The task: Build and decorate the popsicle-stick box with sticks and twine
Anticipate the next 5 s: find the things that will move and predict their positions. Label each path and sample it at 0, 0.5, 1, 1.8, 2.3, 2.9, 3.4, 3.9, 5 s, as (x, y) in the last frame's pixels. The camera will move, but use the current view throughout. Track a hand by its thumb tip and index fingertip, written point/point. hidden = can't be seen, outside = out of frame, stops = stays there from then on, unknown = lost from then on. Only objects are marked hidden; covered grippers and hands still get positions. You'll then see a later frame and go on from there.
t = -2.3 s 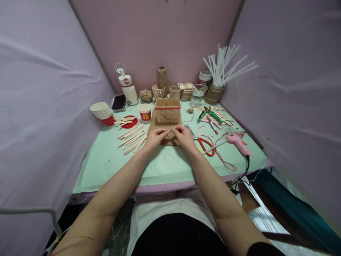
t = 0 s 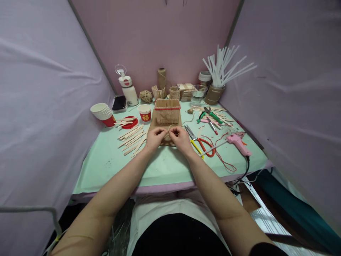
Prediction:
left hand: (167, 131)/(167, 132) (167, 130)/(165, 132) (169, 131)/(169, 131) (171, 134)/(171, 135) (172, 133)/(172, 137) (173, 133)/(172, 135) (170, 130)/(171, 134) (173, 133)/(174, 136) (168, 131)/(170, 131)
right hand: (170, 132)/(170, 133) (168, 132)/(168, 134) (170, 129)/(170, 130) (172, 128)/(172, 129) (173, 128)/(174, 132) (176, 124)/(174, 127) (172, 129)/(170, 129) (177, 128)/(174, 129) (172, 129)/(170, 131)

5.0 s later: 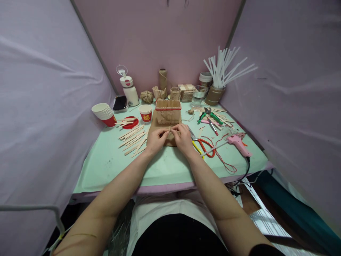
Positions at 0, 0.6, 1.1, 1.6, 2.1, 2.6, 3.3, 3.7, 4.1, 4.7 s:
left hand: (169, 132)/(171, 132) (170, 132)/(173, 132) (173, 133)/(173, 134) (172, 132)/(171, 133) (170, 131)/(170, 132) (168, 132)/(171, 132) (169, 130)/(167, 133) (168, 129)/(167, 132) (170, 130)/(169, 133) (175, 137)/(173, 140)
right hand: (173, 129)/(171, 131) (173, 128)/(174, 130) (174, 128)/(175, 128) (174, 128)/(175, 127) (173, 129)/(174, 130) (172, 130)/(171, 130) (171, 131)/(170, 133) (169, 131)/(170, 132) (170, 130)/(169, 132) (179, 127)/(179, 130)

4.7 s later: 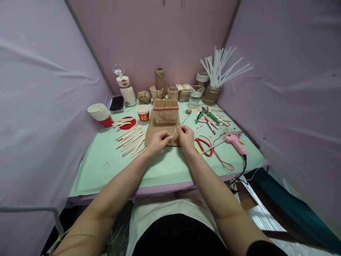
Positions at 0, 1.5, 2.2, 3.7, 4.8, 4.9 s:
length of jute twine: (175, 132) (171, 132) (162, 126) (168, 129) stops
left hand: (173, 137)/(171, 140) (172, 134)/(170, 136) (165, 128)/(165, 130) (168, 131)/(168, 131) stops
right hand: (177, 126)/(177, 129) (171, 127)/(172, 130) (166, 131)/(168, 132) (170, 128)/(171, 131) stops

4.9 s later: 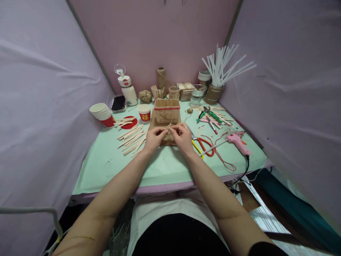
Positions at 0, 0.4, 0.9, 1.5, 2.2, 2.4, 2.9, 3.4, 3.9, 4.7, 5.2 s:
length of jute twine: (169, 128) (170, 129) (169, 130) (172, 127) (171, 126) (175, 130) (172, 128) (171, 137) (172, 134) stops
small ball of jute twine: (190, 110) (190, 110) (190, 110) (188, 120) stops
left hand: (168, 131)/(168, 131) (169, 131)/(170, 132) (169, 130)/(169, 132) (168, 132)/(168, 132) (171, 133)/(170, 135) (173, 136)/(172, 138) (170, 132)/(170, 132) (170, 135)/(172, 136) (170, 134)/(171, 135) (167, 130)/(169, 131) (169, 134)/(171, 133)
right hand: (171, 128)/(170, 129) (171, 128)/(171, 130) (170, 129)/(170, 131) (176, 122)/(175, 127) (172, 129)/(173, 130) (177, 125)/(178, 130) (177, 129)/(176, 126) (177, 127)/(174, 128) (176, 127)/(174, 130) (171, 131)/(167, 128) (172, 128)/(172, 131)

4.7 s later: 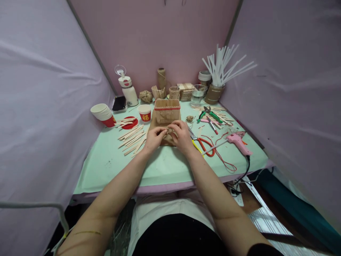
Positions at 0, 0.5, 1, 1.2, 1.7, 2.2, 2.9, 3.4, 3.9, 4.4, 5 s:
right hand: (172, 131)/(168, 128) (172, 128)/(172, 131) (171, 128)/(171, 132) (171, 128)/(172, 132) (172, 128)/(171, 132) (172, 129)/(171, 130) (169, 131)/(170, 132) (168, 130)/(170, 131) (174, 126)/(175, 130) (173, 126)/(171, 128) (173, 126)/(175, 131)

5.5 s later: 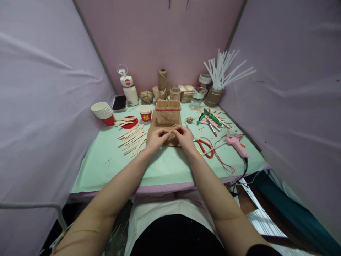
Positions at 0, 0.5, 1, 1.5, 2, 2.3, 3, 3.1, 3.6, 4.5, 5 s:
left hand: (173, 133)/(171, 134) (170, 134)/(171, 134) (170, 134)/(172, 134) (176, 137)/(176, 141) (172, 133)/(173, 135) (169, 132)/(171, 132) (170, 133)/(173, 132) (171, 134)/(173, 133) (169, 133)/(172, 133) (171, 133)/(172, 135) (168, 132)/(170, 133)
right hand: (172, 130)/(173, 130) (172, 130)/(172, 132) (172, 131)/(171, 131) (179, 126)/(180, 131) (177, 129)/(175, 127) (173, 133)/(172, 128) (176, 127)/(175, 130) (176, 126)/(176, 130) (176, 126)/(173, 124) (180, 130)/(179, 126) (172, 131)/(168, 131)

